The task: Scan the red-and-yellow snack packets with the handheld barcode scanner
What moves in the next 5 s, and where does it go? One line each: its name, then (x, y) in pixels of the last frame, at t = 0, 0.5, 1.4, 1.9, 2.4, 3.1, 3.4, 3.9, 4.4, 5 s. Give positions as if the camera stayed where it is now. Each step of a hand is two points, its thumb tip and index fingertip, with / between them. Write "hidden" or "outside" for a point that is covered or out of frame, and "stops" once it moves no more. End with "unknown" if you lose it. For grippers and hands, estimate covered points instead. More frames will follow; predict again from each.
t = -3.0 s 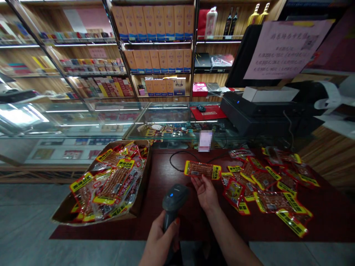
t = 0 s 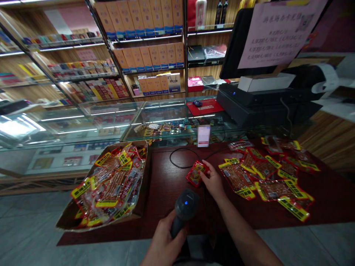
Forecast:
handheld barcode scanner: (186, 206) (184, 205) (165, 203) (182, 198) (178, 202) (186, 209) (185, 209) (165, 205) (174, 200) (177, 200)
red-and-yellow snack packet: (237, 180) (237, 180) (237, 180) (233, 176) (212, 180) (207, 184) (205, 183) (138, 161) (126, 164) (126, 164)
red-and-yellow snack packet: hidden hidden hidden hidden (238, 177) (238, 177) (238, 177) (238, 177) (237, 174) (221, 178)
left hand: (187, 229)/(189, 226) (187, 226)/(187, 223) (171, 217)/(171, 215) (188, 213)/(186, 212) (184, 218)/(183, 218) (185, 234)/(189, 228) (186, 233)/(186, 230) (171, 218)/(172, 217) (180, 213)/(180, 213) (184, 213)/(183, 213)
right hand: (199, 172)/(202, 161) (200, 172)/(203, 161) (173, 168)/(170, 160) (230, 179)/(235, 169) (213, 174)/(209, 167) (206, 181)/(198, 172) (204, 181)/(196, 172) (139, 158)/(136, 156) (227, 168)/(229, 162) (223, 184)/(222, 172)

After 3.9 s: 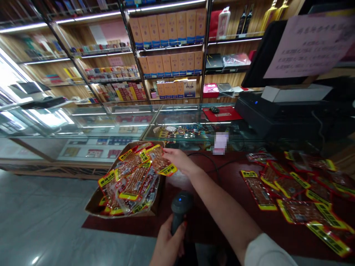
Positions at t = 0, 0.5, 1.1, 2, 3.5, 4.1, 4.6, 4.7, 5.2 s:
handheld barcode scanner: (181, 205) (190, 203) (194, 203) (196, 204) (185, 200) (193, 200) (191, 204) (191, 204) (197, 208)
red-and-yellow snack packet: (160, 160) (149, 161) (149, 161) (149, 161) hidden hidden hidden hidden hidden
red-and-yellow snack packet: (259, 191) (259, 186) (239, 188) (222, 178) hidden hidden hidden hidden hidden
red-and-yellow snack packet: hidden hidden hidden hidden (266, 176) (238, 185) stops
left hand: (189, 220)/(187, 220) (198, 216)/(195, 217) (202, 217)/(198, 218) (202, 225)/(199, 228) (191, 213)/(190, 213) (203, 214)/(199, 213) (198, 219)/(196, 217) (197, 219)/(195, 217) (203, 226)/(200, 225)
right hand: (161, 157)/(157, 154) (247, 178)/(248, 172) (241, 195)/(240, 182) (219, 182)/(221, 178) (241, 175)/(241, 165) (229, 196)/(226, 190) unknown

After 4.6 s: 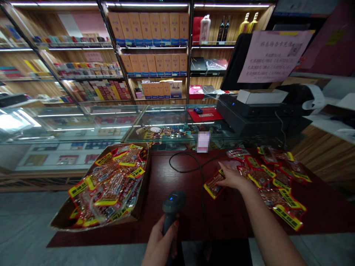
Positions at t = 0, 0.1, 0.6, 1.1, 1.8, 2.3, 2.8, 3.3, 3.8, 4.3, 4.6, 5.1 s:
handheld barcode scanner: (174, 205) (173, 204) (179, 207) (180, 208) (153, 208) (152, 207) (172, 200) (173, 201) (169, 208) (174, 213) (177, 211) (158, 208)
red-and-yellow snack packet: (219, 182) (219, 182) (218, 182) (201, 182) (155, 155) (130, 158) hidden hidden hidden hidden hidden hidden
red-and-yellow snack packet: (261, 178) (261, 178) (261, 178) (261, 178) (261, 178) (261, 178) (262, 175) (221, 182) (202, 187) (201, 186) (200, 187) (159, 167)
left hand: (179, 218)/(179, 217) (178, 218)/(178, 217) (183, 224)/(182, 224) (185, 227)/(184, 231) (158, 220)/(161, 219) (156, 221)/(158, 218) (178, 212)/(177, 212) (181, 213)/(179, 212) (175, 223)/(173, 223) (177, 232)/(177, 232) (179, 234)/(179, 234) (165, 222)/(164, 224)

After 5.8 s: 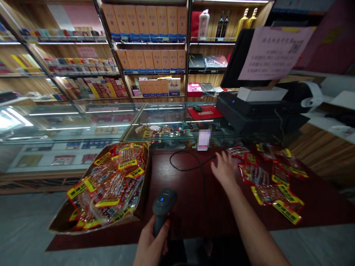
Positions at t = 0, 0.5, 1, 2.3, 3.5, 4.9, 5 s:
handheld barcode scanner: (164, 205) (182, 201) (178, 202) (173, 208) (164, 205) (173, 207) (173, 207)
narrow clear snack packet: (251, 174) (224, 173) (219, 178) (199, 177) hidden hidden hidden
narrow clear snack packet: (261, 177) (239, 178) (230, 179) (221, 182) (215, 176) (199, 177) (198, 177)
left hand: (171, 218)/(170, 219) (190, 216)/(186, 221) (186, 217)/(183, 216) (179, 225)/(176, 231) (171, 217)/(171, 216) (182, 224)/(178, 229) (183, 224)/(179, 226)
right hand: (213, 162)/(215, 154) (225, 180)/(224, 170) (230, 182)/(230, 174) (197, 178)/(197, 173) (210, 172)/(209, 167) (197, 180)/(198, 177) (198, 180)/(198, 178)

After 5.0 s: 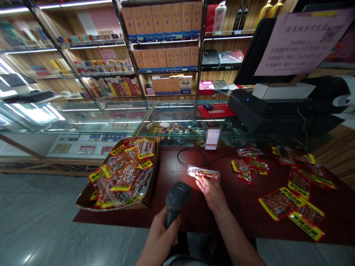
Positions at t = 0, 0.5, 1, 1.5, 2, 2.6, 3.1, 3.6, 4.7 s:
handheld barcode scanner: (177, 199) (174, 197) (154, 200) (167, 197) (180, 196) (180, 200) (186, 204) (180, 202) (176, 196)
narrow clear snack packet: (204, 174) (197, 172) (130, 162) (127, 162) stops
red-and-yellow snack packet: (242, 166) (242, 166) (242, 166) (242, 166) (225, 176) (223, 176) (204, 179) (201, 179) (138, 148)
small red snack packet: (245, 177) (245, 177) (245, 177) (245, 177) (245, 177) (245, 177) (245, 177) (245, 177) (241, 168)
left hand: (185, 215)/(182, 217) (180, 213)/(177, 216) (160, 211)/(163, 211) (172, 209)/(172, 209) (186, 210)/(185, 209) (185, 215)/(184, 216) (189, 224)/(189, 224) (184, 218)/(183, 219) (183, 209)/(182, 209)
right hand: (203, 176)/(203, 174) (196, 175)/(197, 173) (132, 153)/(135, 149) (215, 164)/(215, 157) (222, 181)/(217, 175) (226, 181)/(224, 175) (209, 178)/(201, 173) (203, 174)/(196, 169) (234, 169)/(236, 164)

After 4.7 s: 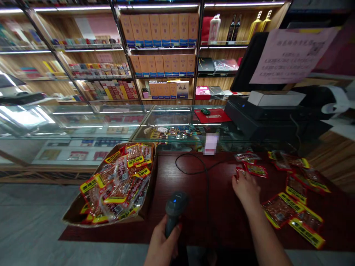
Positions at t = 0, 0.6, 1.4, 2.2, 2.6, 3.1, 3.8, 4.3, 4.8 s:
handheld barcode scanner: (176, 206) (183, 208) (184, 208) (193, 217) (189, 217) (159, 212) (186, 206) (188, 209) (184, 209)
small red snack packet: (242, 175) (232, 183) (210, 176) (206, 179) (204, 180) (130, 153) (128, 159) stops
small red snack packet: (256, 170) (256, 170) (256, 170) (256, 170) (256, 170) (256, 170) (256, 169) (233, 187) (215, 187)
left hand: (184, 221)/(183, 221) (189, 225)/(187, 223) (192, 225)/(188, 225) (188, 246)/(194, 238) (186, 240)/(190, 237) (165, 227)/(163, 229) (194, 225)/(190, 226) (197, 225)/(192, 226) (192, 228)/(189, 228)
right hand: (234, 175)/(235, 170) (230, 185)/(236, 174) (214, 180)/(217, 174) (212, 178)/(210, 171) (208, 175)/(208, 168) (142, 156)/(129, 149) (246, 170)/(248, 165) (235, 188)/(233, 178) (220, 184)/(216, 176)

